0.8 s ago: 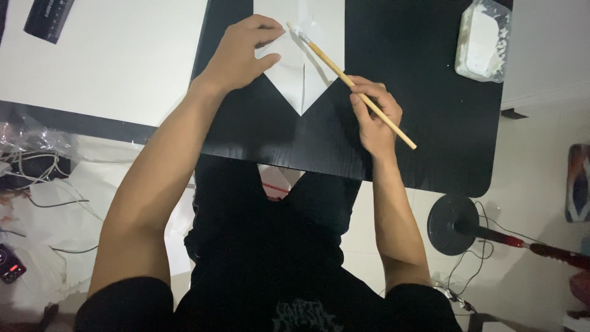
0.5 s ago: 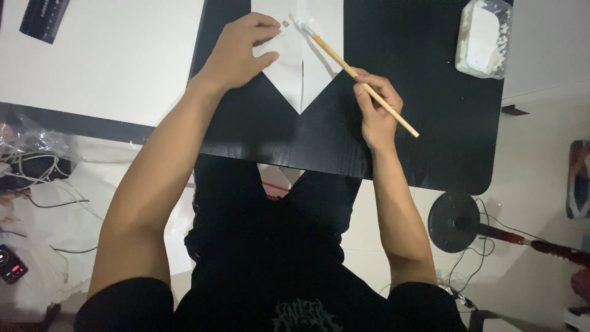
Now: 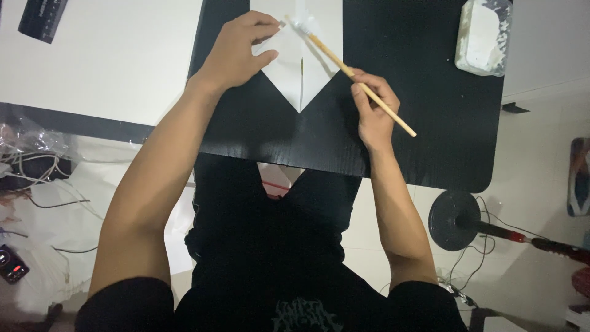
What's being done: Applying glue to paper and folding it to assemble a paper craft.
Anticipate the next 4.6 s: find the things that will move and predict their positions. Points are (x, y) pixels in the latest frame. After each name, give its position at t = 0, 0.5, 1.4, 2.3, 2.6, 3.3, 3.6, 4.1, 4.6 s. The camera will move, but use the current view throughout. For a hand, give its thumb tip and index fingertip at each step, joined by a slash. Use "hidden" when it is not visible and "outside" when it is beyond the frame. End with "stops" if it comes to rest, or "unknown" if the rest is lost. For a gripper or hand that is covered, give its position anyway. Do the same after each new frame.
wooden-handled glue brush: (353, 76) (373, 83) (359, 89) (403, 13) (434, 26) (493, 50) (515, 59) (481, 77) (481, 77)
left hand: (276, 51)/(280, 28) (274, 53)/(280, 32) (275, 52)/(279, 30) (272, 46)/(279, 30) (272, 47)/(280, 30) (273, 47)/(282, 30) (276, 43)/(281, 29) (272, 40)/(279, 28) (269, 38)/(279, 31)
right hand: (355, 85)/(353, 78) (378, 89)/(379, 84) (359, 86)/(358, 84) outside/(426, 4) unknown

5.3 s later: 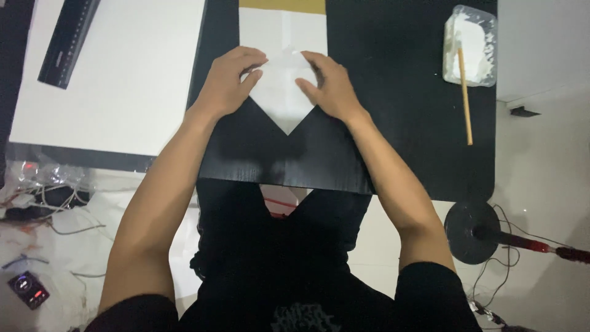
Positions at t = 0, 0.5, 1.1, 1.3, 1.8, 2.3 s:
left hand: (258, 71)/(267, 61) (260, 74)/(269, 67) (266, 80)/(276, 79) (271, 83)/(279, 81) (277, 89)/(282, 88) (272, 88)/(280, 91)
right hand: (300, 80)/(301, 55) (306, 78)/(298, 68) (305, 82)/(298, 79) (306, 83)/(297, 80) (307, 88)/(300, 84) (309, 88)/(299, 83)

